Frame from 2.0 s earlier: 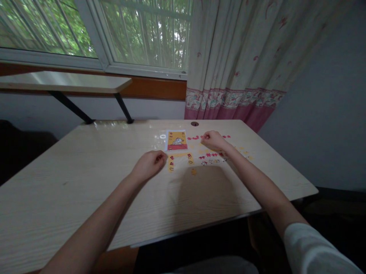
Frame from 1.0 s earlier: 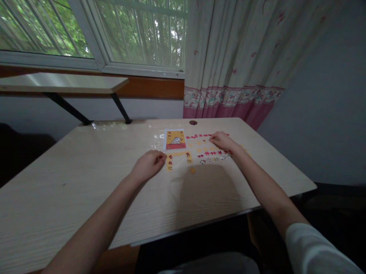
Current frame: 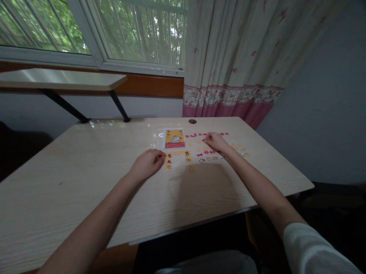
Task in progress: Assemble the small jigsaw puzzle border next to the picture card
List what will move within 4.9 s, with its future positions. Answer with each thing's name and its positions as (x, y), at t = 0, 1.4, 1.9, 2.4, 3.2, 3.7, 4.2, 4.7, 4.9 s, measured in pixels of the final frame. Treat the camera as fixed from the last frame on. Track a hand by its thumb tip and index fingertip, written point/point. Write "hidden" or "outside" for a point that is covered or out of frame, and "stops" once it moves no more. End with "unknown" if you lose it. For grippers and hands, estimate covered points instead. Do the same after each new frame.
plain yellow puzzle piece: (192, 170) (192, 170) (192, 170) (194, 171) (202, 173) stops
yellow puzzle piece with red mark: (204, 140) (186, 161) (182, 162) (182, 162) (185, 170) (189, 173) stops
small yellow puzzle edge piece: (198, 142) (198, 142) (198, 142) (198, 142) (198, 142) (198, 143) (197, 142) (188, 160) (186, 162)
left hand: (164, 157)/(165, 159) (182, 166)/(183, 165) (180, 163)/(180, 162) (180, 163)/(180, 162) (184, 171)/(185, 171) (187, 174)/(188, 173) (186, 173)/(188, 172) (183, 162)/(184, 163) (183, 164)/(185, 165)
right hand: (205, 141)/(205, 141) (188, 163)/(190, 160) (192, 172)/(192, 170) (195, 173)/(194, 169) (203, 176)/(202, 173) (201, 145)/(199, 142) (199, 144)/(196, 143) (189, 163)/(183, 158) (186, 163)/(182, 152)

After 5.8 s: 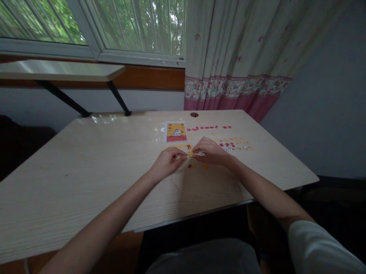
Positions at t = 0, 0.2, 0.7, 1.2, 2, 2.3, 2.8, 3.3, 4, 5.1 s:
left hand: (185, 157)/(186, 158) (182, 159)/(186, 157) (182, 160)/(187, 157) (182, 161)/(190, 159) (186, 166)/(187, 166) (187, 165)/(189, 164) (185, 163)/(190, 162) (184, 164)/(190, 162) (183, 164)/(189, 160) (168, 156)/(169, 150)
right hand: (193, 156)/(193, 155) (194, 158)/(193, 156) (194, 159)/(193, 157) (193, 158)/(191, 158) (195, 168)/(195, 168) (195, 164)/(195, 165) (194, 160)/(194, 160) (194, 161)/(194, 161) (197, 159)/(196, 161) (194, 160)/(191, 154)

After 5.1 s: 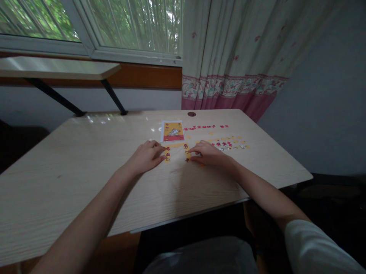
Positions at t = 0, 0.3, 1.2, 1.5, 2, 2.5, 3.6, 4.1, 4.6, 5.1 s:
yellow puzzle edge piece: (212, 133) (212, 133) (212, 133) (212, 134) (211, 133) (190, 150) (179, 150) (183, 150) stops
left hand: (165, 156)/(166, 150) (165, 155)/(166, 150) (164, 155)/(166, 150) (165, 155)/(166, 150) (165, 155)/(166, 151) (179, 155)/(180, 157) (181, 154)/(180, 156) (182, 154)/(181, 154) (182, 153)/(180, 153) (181, 154)/(179, 156)
right hand: (191, 159)/(188, 153) (191, 159)/(188, 153) (211, 135)/(212, 135) (211, 135)/(213, 135) (211, 134)/(213, 134) (189, 151)/(191, 151) (182, 154)/(181, 149) (185, 153)/(183, 149) (186, 153)/(184, 148) (184, 155)/(184, 151)

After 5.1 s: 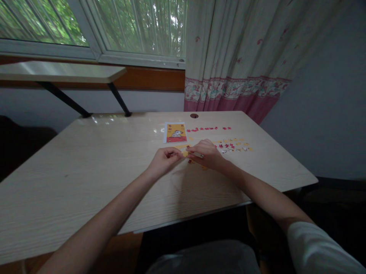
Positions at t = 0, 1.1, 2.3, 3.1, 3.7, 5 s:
yellow puzzle edge piece: (185, 154) (193, 166) stops
left hand: (184, 155)/(182, 158) (182, 166)/(187, 164) (179, 165)/(185, 163) (166, 153)/(168, 154) (166, 154)/(166, 154) (181, 164)/(188, 162)
right hand: (187, 157)/(186, 152) (197, 166)/(195, 166) (198, 162)/(194, 163) (201, 158)/(199, 159) (207, 169)/(205, 168) (203, 154)/(201, 158)

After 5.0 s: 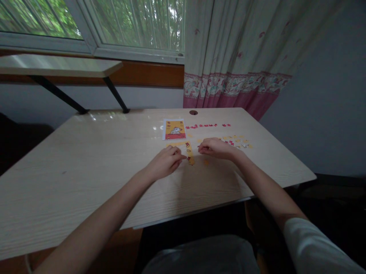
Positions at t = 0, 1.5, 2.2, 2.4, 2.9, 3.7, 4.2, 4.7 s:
plain yellow puzzle piece: (205, 163) (205, 163) (182, 158) (183, 154) (168, 165) stops
tiny yellow puzzle piece: (191, 135) (191, 135) (191, 135) (191, 135) (191, 135) (190, 136) (189, 135) (170, 155)
left hand: (180, 161)/(187, 159) (171, 152)/(176, 151) (181, 158)/(181, 161) (181, 156)/(179, 159) (164, 165)/(161, 169) (163, 154)/(164, 155) (168, 165)/(170, 149) (165, 156)/(165, 149)
right hand: (202, 151)/(200, 155) (209, 166)/(208, 166) (183, 159)/(189, 154) (183, 156)/(191, 153) (194, 135)/(192, 135) (193, 137)/(189, 136) (192, 136)/(189, 136) (170, 157)/(168, 155)

